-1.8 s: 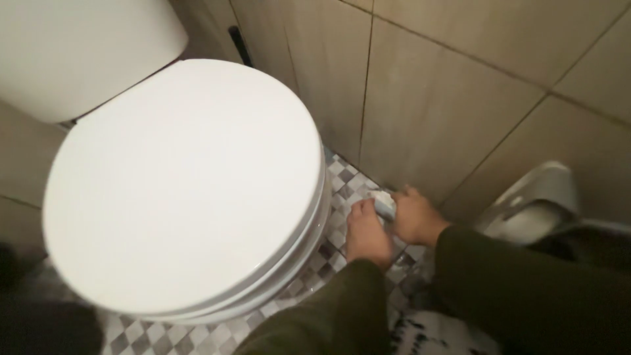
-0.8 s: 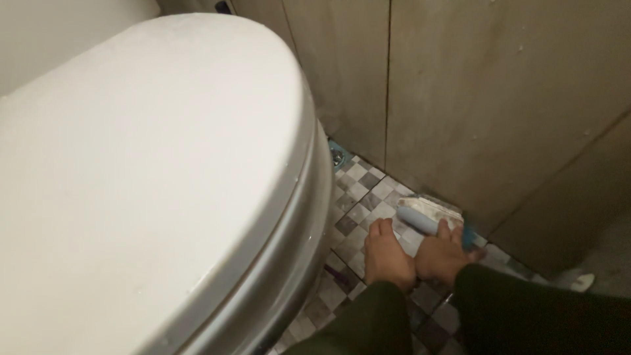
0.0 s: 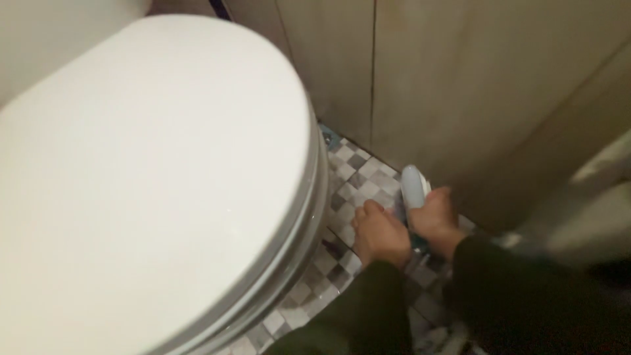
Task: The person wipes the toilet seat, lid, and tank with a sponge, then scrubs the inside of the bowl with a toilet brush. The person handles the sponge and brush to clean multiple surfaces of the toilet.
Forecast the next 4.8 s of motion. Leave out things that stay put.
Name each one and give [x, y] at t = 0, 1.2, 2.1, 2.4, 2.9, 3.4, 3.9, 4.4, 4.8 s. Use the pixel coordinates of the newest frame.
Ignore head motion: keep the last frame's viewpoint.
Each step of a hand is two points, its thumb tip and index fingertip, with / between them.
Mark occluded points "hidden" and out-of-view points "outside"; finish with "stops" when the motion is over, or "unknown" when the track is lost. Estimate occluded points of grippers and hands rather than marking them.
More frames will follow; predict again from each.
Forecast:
scrub brush with gray handle: [415, 197] hidden outside outside outside outside outside outside outside
left hand: [390, 212]/[382, 210] outside [73, 193]/[30, 138] [72, 195]/[30, 145] [74, 193]/[13, 146] [76, 202]/[65, 177] [41, 230]/[55, 223] [70, 269]/[88, 254] [49, 266]/[65, 259]
right hand: [414, 211]/[432, 199] [141, 273]/[189, 243] [24, 124]/[106, 143] [117, 36]/[175, 105] [110, 63]/[167, 114] [125, 183]/[174, 225] [169, 192]/[214, 237] [170, 268]/[213, 300] [79, 350]/[121, 333]

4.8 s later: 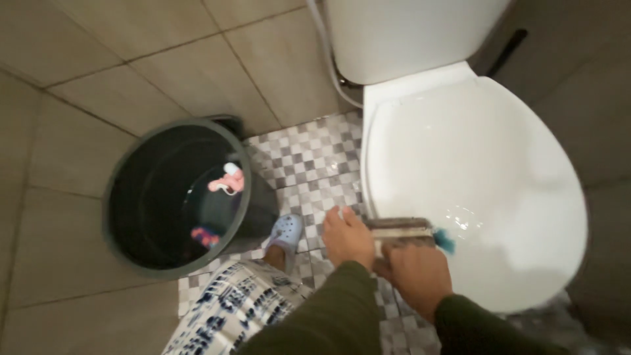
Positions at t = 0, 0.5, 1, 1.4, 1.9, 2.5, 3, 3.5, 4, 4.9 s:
scrub brush with gray handle: [404, 234] [406, 220] [385, 122] [392, 101] [399, 103] [399, 99] [435, 89] [458, 89] [480, 86] [458, 80]
left hand: [348, 210]/[335, 208] [346, 193]/[350, 199] [358, 155]/[357, 156] [369, 137]/[365, 134] [393, 144]/[381, 128] [388, 164]/[386, 125] [382, 151]/[382, 122] [380, 154]/[380, 123] [380, 156]/[379, 121] [378, 154]/[381, 118]
right hand: [372, 265]/[392, 260] [380, 247]/[395, 248] [358, 136]/[378, 138] [378, 124]/[387, 114] [393, 102]/[413, 100] [395, 94]/[406, 91] [440, 84]/[449, 87] [456, 79]/[461, 80] [481, 81]/[487, 82] [465, 59]/[461, 67]

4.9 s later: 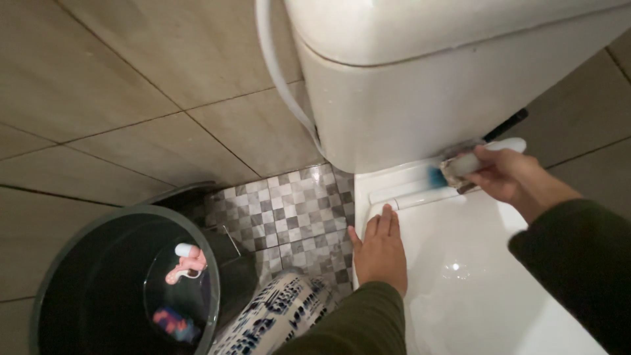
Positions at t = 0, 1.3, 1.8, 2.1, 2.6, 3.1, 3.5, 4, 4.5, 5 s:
scrub brush with gray handle: [470, 165] [439, 180] [410, 185] [463, 176] [401, 190] [474, 168] [426, 183] [404, 190] [500, 180] [472, 166]
left hand: [387, 252]/[389, 209] [379, 257]/[381, 233] [354, 253]/[360, 230] [355, 259]/[361, 231] [357, 258]/[356, 236] [382, 268]/[385, 231] [376, 274]/[381, 238] [380, 265]/[387, 237] [423, 266]/[425, 231] [428, 268]/[429, 231]
right hand: [480, 146]/[473, 149] [459, 167]/[453, 164] [427, 172]/[419, 171] [483, 164]/[476, 162] [419, 176]/[413, 176] [499, 166]/[486, 162] [451, 176]/[441, 179] [428, 171]/[415, 171] [486, 198]/[493, 185] [473, 179]/[477, 174]

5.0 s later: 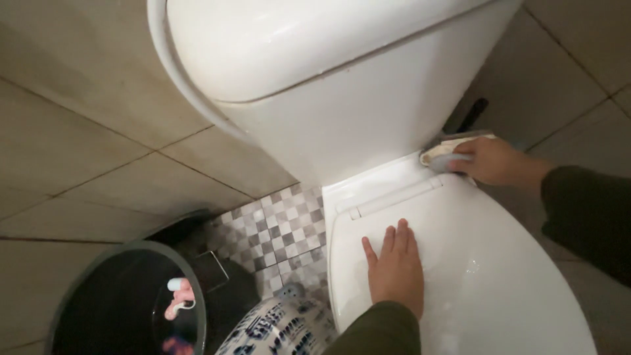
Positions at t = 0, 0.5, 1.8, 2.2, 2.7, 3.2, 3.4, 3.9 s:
scrub brush with gray handle: [451, 153] [433, 160] [455, 185] [351, 121] outside outside outside outside
left hand: [408, 266]/[406, 227] [405, 273]/[406, 229] [394, 276]/[377, 215] [277, 179]/[242, 127] [169, 62]/[155, 25] [176, 23]/[180, 18] [194, 13]/[188, 9] outside
right hand: [452, 166]/[459, 160] [432, 176]/[432, 166] [454, 199]/[458, 181] [322, 143]/[355, 128] outside outside outside outside

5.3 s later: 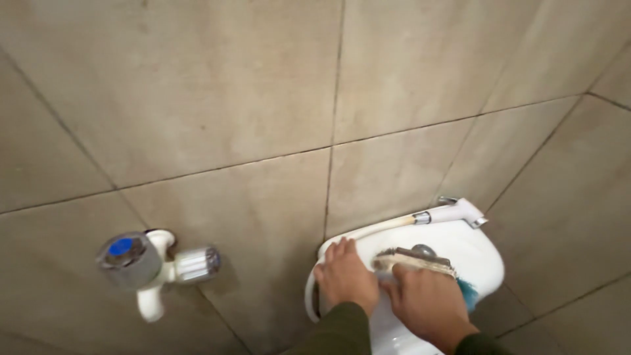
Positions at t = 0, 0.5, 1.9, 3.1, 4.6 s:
scrub brush with gray handle: [416, 264] [442, 278] [450, 232] outside outside
white bidet sprayer: [452, 213] [452, 211] [447, 192] [447, 225] [447, 225]
left hand: [363, 270]/[349, 240] [391, 245]/[383, 216] [418, 220]/[409, 210] [430, 321]/[426, 288] outside
right hand: [388, 282]/[401, 280] [419, 291]/[430, 287] [422, 244]/[435, 243] outside outside

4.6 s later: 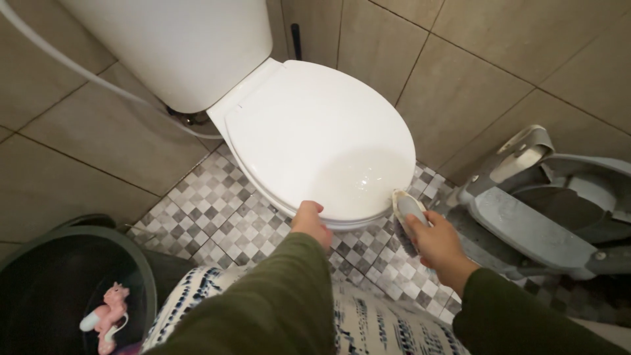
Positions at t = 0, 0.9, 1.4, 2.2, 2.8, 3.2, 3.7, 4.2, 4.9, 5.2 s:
scrub brush with gray handle: [408, 219] [414, 229] [296, 108] outside outside [100, 14] [154, 0] [224, 32] [224, 61] outside
white toilet lid: [320, 140] [313, 135] [216, 2] outside outside stops
left hand: [320, 210]/[315, 210] [270, 191]/[272, 202] [106, 58]/[144, 81] [59, 24]/[90, 55] [48, 50]/[81, 81] [70, 74]/[97, 99] [148, 95]/[168, 113] [189, 111]/[198, 131] [194, 110]/[206, 126] [171, 98]/[186, 118]
right hand: [409, 216]/[416, 215] [411, 220]/[416, 225] [297, 97]/[303, 106] outside outside [85, 49]/[104, 39] outside/[152, 2] [235, 17]/[217, 31] [225, 49]/[221, 55] outside

